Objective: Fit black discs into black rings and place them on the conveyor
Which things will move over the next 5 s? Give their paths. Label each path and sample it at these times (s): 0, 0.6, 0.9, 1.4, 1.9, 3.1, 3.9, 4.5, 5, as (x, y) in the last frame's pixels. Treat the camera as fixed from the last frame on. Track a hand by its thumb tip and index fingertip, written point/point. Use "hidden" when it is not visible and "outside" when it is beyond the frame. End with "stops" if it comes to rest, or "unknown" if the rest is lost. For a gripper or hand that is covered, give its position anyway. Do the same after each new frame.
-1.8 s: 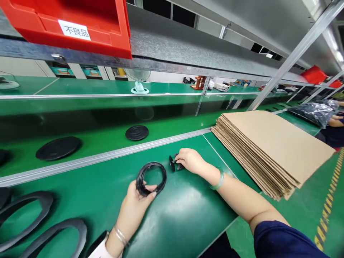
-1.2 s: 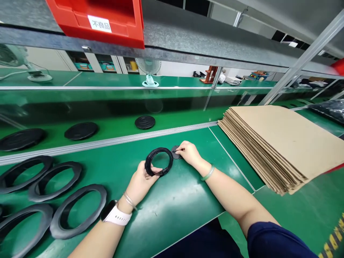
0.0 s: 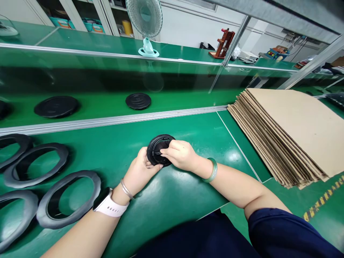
right hand: (163, 154)/(163, 153) (163, 155)/(163, 154) (163, 155)/(164, 154) (165, 155)/(166, 157) (164, 155)/(164, 154) (165, 153)/(164, 154) (164, 153)/(163, 153) (165, 152)/(158, 145) (168, 140)/(166, 136)

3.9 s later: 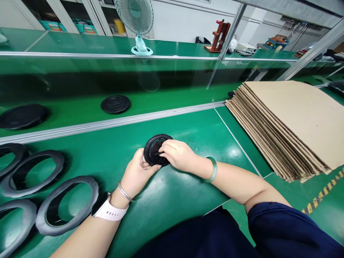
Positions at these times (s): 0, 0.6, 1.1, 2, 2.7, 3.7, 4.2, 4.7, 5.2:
black plastic ring: (159, 150) (160, 151) (159, 151) (156, 154) (163, 134) (160, 124) (148, 96) (143, 99) (143, 99)
black plastic disc: (159, 150) (160, 151) (159, 151) (156, 154) (163, 133) (160, 124) (148, 96) (143, 99) (143, 99)
black plastic ring: (68, 205) (68, 205) (68, 205) (68, 205) (68, 205) (168, 163) (161, 161) stops
black plastic disc: (231, 94) (231, 94) (231, 94) (231, 94) (231, 94) (231, 94) (231, 94) (214, 92) (199, 90)
left hand: (163, 165)/(152, 153) (163, 165)/(153, 152) (161, 164)/(152, 150) (160, 165)/(155, 149) (129, 191)/(126, 180) (161, 172)/(166, 159) (157, 170)/(157, 158) unknown
right hand: (161, 154)/(160, 154) (162, 153)/(155, 146) (165, 141)/(162, 136) (158, 157)/(160, 142) (177, 126)/(172, 124) (172, 123)/(169, 117) (155, 105)/(151, 98) (213, 95)/(217, 92) (204, 94)/(201, 94)

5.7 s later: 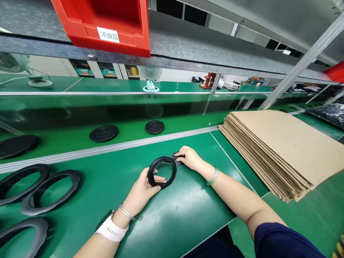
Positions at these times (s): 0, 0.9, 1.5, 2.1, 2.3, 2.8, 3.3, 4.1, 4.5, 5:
black plastic ring: (162, 173) (161, 170) (162, 171) (163, 171) (163, 170) (164, 170) (164, 172) (174, 131) (176, 125) (176, 125)
black plastic disc: (176, 158) (163, 168) (162, 171) (164, 170) (165, 169) (164, 170) (164, 172) (174, 131) (176, 124) (176, 125)
left hand: (163, 186)/(156, 172) (164, 185)/(156, 172) (165, 185)/(157, 173) (166, 185)/(157, 172) (165, 185)/(157, 172) (164, 185)/(158, 170) (164, 185)/(158, 169) (163, 182)/(158, 170) (154, 181)/(153, 170) (130, 176)/(123, 162)
right hand: (177, 160)/(175, 156) (162, 173)/(161, 173) (163, 173)/(162, 173) (163, 173)/(158, 168) (163, 173)/(158, 166) (166, 162)/(168, 161) (162, 176)/(163, 162) (174, 126)/(174, 126) (176, 137)/(178, 130) (178, 152)/(178, 144)

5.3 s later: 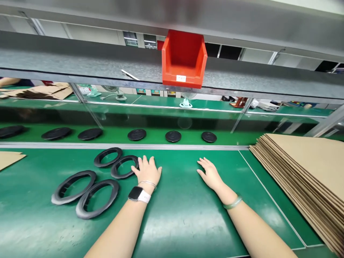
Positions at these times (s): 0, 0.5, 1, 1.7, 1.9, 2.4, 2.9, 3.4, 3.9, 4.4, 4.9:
black plastic ring: (125, 167) (168, 174) (182, 185) (187, 167) (185, 168) (184, 170) stops
left hand: (162, 168)/(156, 159) (173, 170)/(168, 159) (183, 173)/(184, 169) (188, 180)/(186, 174) (188, 181)/(187, 178) (188, 182)/(187, 179) stops
right hand: (198, 170)/(197, 162) (199, 172)/(197, 163) (193, 190)/(188, 185) (199, 166)/(195, 170) (196, 170)/(192, 170) (194, 172)/(192, 170) (195, 178)/(192, 172) stops

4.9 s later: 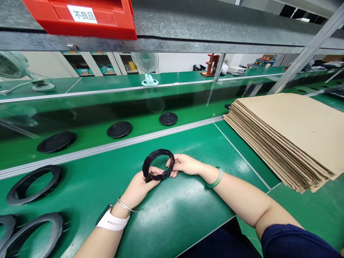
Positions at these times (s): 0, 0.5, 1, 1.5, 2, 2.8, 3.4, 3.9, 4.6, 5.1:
left hand: (162, 179)/(163, 174) (162, 179)/(163, 174) (161, 179)/(162, 174) (161, 179)/(162, 174) (161, 179)/(162, 174) (161, 179)/(162, 174) (162, 179)/(162, 173) (161, 178)/(158, 176) (159, 175)/(155, 169) (159, 174)/(157, 171)
right hand: (170, 170)/(167, 166) (170, 170)/(168, 166) (170, 170)/(167, 166) (170, 170)/(168, 166) (171, 170)/(167, 166) (170, 170)/(167, 166) (170, 170)/(167, 166) (170, 170)/(167, 165) (202, 127)/(203, 120) (212, 114)/(215, 108)

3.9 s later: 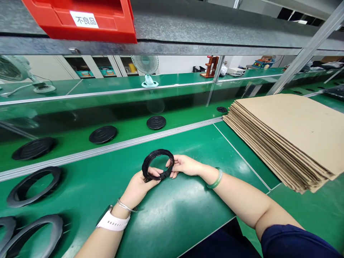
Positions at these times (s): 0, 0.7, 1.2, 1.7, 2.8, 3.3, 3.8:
black plastic disc: (221, 110) (221, 110) (221, 110) (210, 105) (160, 157) (153, 163) (154, 165)
left hand: (162, 179)/(158, 177) (159, 176)/(155, 170) (159, 175)/(157, 172) (157, 177)/(156, 174) (158, 174)/(152, 166) stops
right hand: (170, 171)/(167, 166) (202, 128)/(203, 121) (212, 115)/(214, 109) (213, 109)/(216, 108) (168, 152)/(166, 151) (158, 164)/(154, 164) (157, 165)/(156, 164)

